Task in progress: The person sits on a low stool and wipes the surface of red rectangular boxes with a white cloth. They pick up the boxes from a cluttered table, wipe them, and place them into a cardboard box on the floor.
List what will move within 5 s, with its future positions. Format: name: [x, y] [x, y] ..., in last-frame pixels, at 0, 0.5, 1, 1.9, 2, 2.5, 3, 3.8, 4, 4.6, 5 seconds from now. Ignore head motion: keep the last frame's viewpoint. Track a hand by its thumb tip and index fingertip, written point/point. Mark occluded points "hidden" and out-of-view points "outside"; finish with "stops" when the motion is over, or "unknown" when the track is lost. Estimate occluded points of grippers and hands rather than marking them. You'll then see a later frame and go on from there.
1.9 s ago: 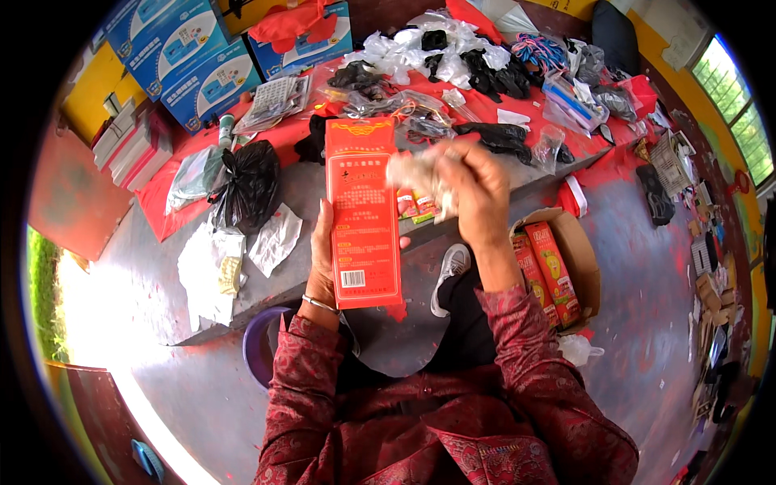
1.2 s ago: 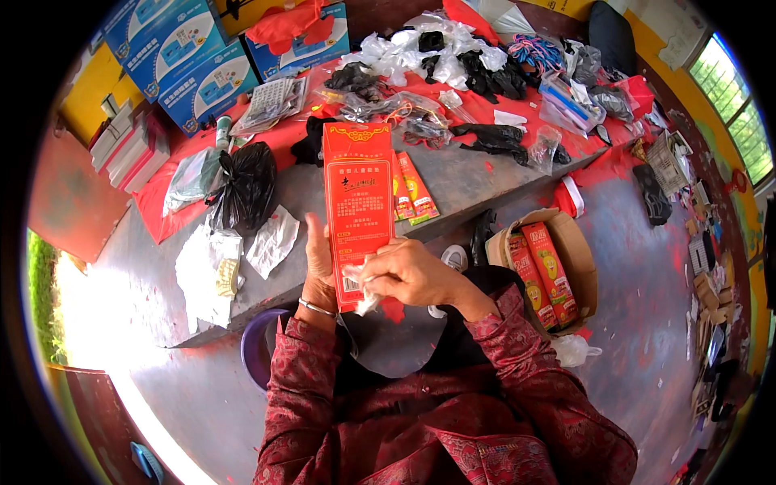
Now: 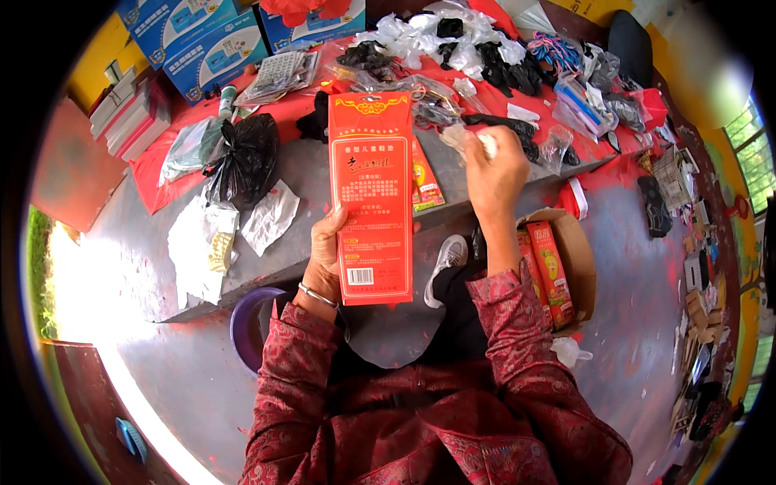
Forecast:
red rectangular insole box: [372, 199] [392, 200] [397, 198] [416, 196] [417, 195] [432, 201] [427, 194] [419, 194] [414, 199] [397, 165] [411, 167]
white wiping cloth: [468, 142] [448, 191] [443, 206] [460, 197] [464, 202] [477, 216] [471, 220] [461, 210] [456, 208] [416, 205] [491, 186]
left hand: [342, 205]/[387, 183] [353, 202]/[390, 191] [374, 207]/[392, 187] [403, 204]/[416, 186] [408, 208]/[419, 187] [419, 218]/[433, 191] [409, 217]/[427, 189] [407, 213]/[415, 184] [404, 209]/[412, 186] [391, 192]/[409, 184] [395, 208]/[406, 192]
right hand: [471, 136]/[481, 138] [444, 168]/[444, 162] [436, 179]/[425, 173] [460, 170]/[449, 175] [475, 157]/[454, 168] [483, 180]/[458, 185] [459, 180]/[452, 183] [448, 172]/[457, 193] [446, 168]/[450, 187] [415, 195]/[416, 192] [512, 148]/[492, 158]

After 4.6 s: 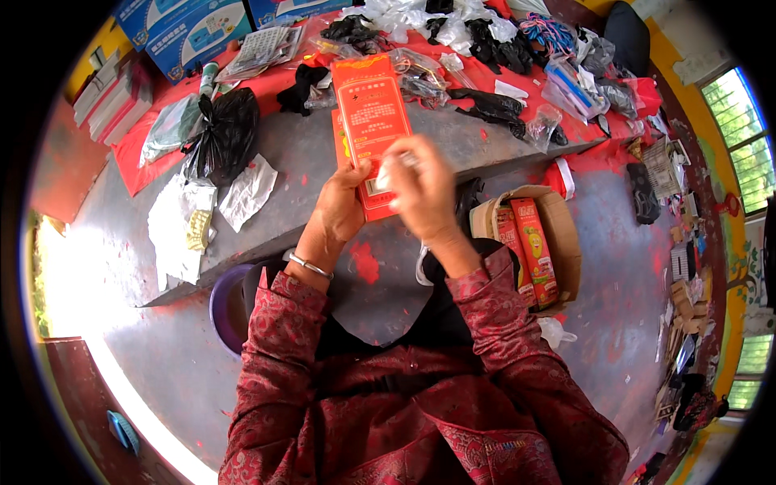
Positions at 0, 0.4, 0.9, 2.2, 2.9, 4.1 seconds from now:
red rectangular insole box: [373, 133] [387, 134] [379, 194] [391, 233] [400, 237] [370, 201]
white wiping cloth: [390, 172] [473, 156] [432, 225] [409, 137] [417, 122] [423, 187]
left hand: [367, 160]/[386, 153] [370, 176]/[382, 161] [339, 135]/[370, 131] [382, 172]/[392, 172] [388, 167]/[400, 163] [352, 142]/[367, 147]
right hand: [389, 161]/[391, 159] [495, 117]/[475, 127] [398, 176]/[408, 193] [428, 125]/[426, 111] [378, 161]/[383, 113] [400, 171]/[394, 150]

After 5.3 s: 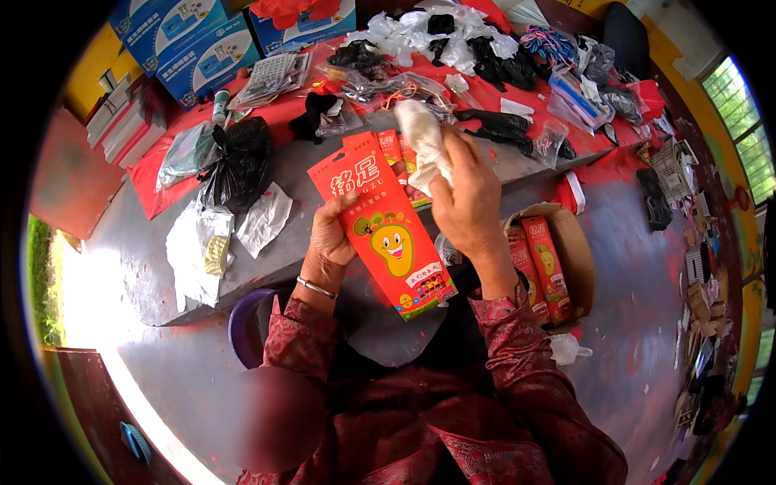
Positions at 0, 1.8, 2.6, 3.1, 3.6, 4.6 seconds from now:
red rectangular insole box: [386, 233] [353, 173] [579, 182] [596, 276] [562, 262] [525, 260]
white wiping cloth: [423, 143] [402, 245] [556, 247] [577, 321] hidden hidden
left hand: [358, 193]/[382, 165] [337, 184]/[345, 165] [345, 171]/[378, 162] [363, 182]/[385, 173] [380, 196]/[390, 193] [442, 264]/[446, 263]
right hand: [438, 169]/[443, 128] [398, 211]/[395, 204] [573, 212]/[561, 205] [593, 291]/[579, 292] [544, 295]/[553, 295] [535, 266]/[546, 270]

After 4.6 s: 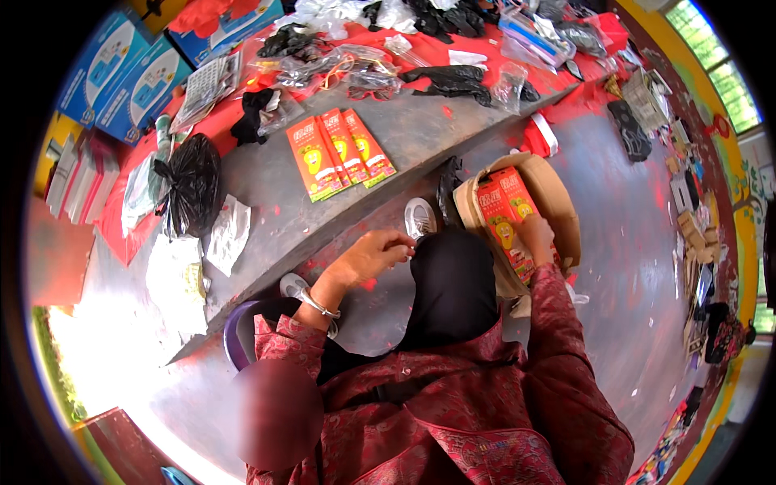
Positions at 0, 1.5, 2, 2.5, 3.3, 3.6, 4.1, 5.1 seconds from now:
white wiping cloth: hidden [375, 122] [388, 138] [406, 159] [383, 227] [311, 107] [395, 96] [361, 160]
red rectangular insole box: [519, 209] [335, 66] [387, 81] [357, 113] [308, 169] [347, 182] [340, 177] [323, 182]
left hand: [406, 248]/[411, 244] [393, 279]/[395, 265] [392, 275]/[397, 260] [321, 174]/[330, 162] [291, 183]/[293, 142] [335, 192]/[323, 139] [332, 204]/[318, 141] [292, 170]/[313, 155]
right hand: [513, 222]/[525, 223] [359, 101]/[362, 98] [403, 128]/[406, 122] [383, 137]/[377, 134] [347, 178]/[356, 187] [321, 114]/[322, 91] [383, 97]/[376, 89] [363, 131]/[346, 137]

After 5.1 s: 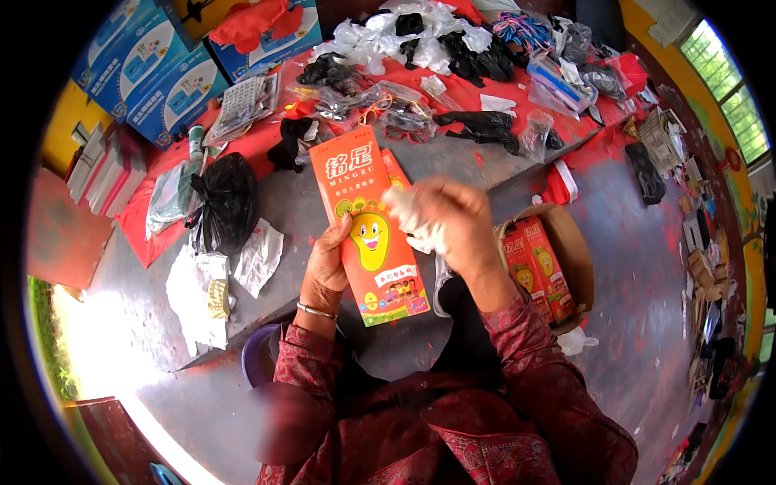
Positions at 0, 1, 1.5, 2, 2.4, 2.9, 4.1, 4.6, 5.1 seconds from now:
white wiping cloth: [417, 222] [358, 181] [331, 269] [375, 233] [399, 202] [427, 192] [438, 194] [409, 266] [443, 202]
red rectangular insole box: [369, 228] [371, 242] [325, 213] [319, 215] [351, 216] [374, 231] [358, 212] [346, 204] [330, 200]
left hand: [343, 216]/[361, 202] [354, 218]/[368, 202] [298, 196]/[327, 194] [283, 197]/[308, 188] [308, 191]/[336, 182] [339, 198]/[370, 199] [343, 210]/[343, 191] [329, 199]/[331, 182] [328, 205]/[332, 192]
right hand: [421, 195]/[405, 198] [361, 207]/[368, 171] [344, 298]/[326, 283] [388, 244]/[381, 238] [408, 212]/[401, 201] [421, 178]/[419, 185] [443, 174]/[437, 170] [375, 230]/[383, 233] [449, 165]/[437, 173]

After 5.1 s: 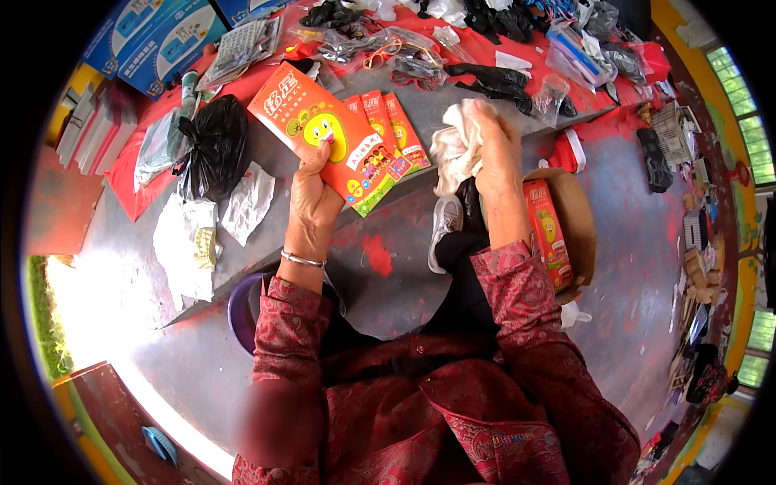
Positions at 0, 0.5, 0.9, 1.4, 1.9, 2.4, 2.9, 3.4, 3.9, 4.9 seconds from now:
white wiping cloth: [456, 145] [398, 163] [429, 164] [412, 202] [401, 216] [376, 170] [348, 119] [373, 225] [414, 101] [410, 116]
red rectangular insole box: [327, 137] [322, 134] [324, 137] [318, 133] [319, 128] [321, 144] [371, 178] [313, 153] [384, 185] [394, 194]
left hand: [325, 142]/[331, 129] [327, 140]/[321, 124] [313, 140]/[317, 127] [317, 138]/[314, 124] [321, 137]/[317, 122] [278, 135]/[341, 114] [310, 157]/[377, 143] [271, 143]/[332, 114] [367, 199]/[401, 181] [382, 217]/[400, 184]
right hand: [466, 106]/[451, 114] [411, 146]/[410, 124] [444, 121]/[435, 126] [416, 137]/[395, 160] [385, 174]/[383, 179] [360, 241]/[369, 231] [354, 146]/[341, 122] [396, 210]/[381, 207] [387, 128]/[373, 115] [414, 130]/[418, 127]

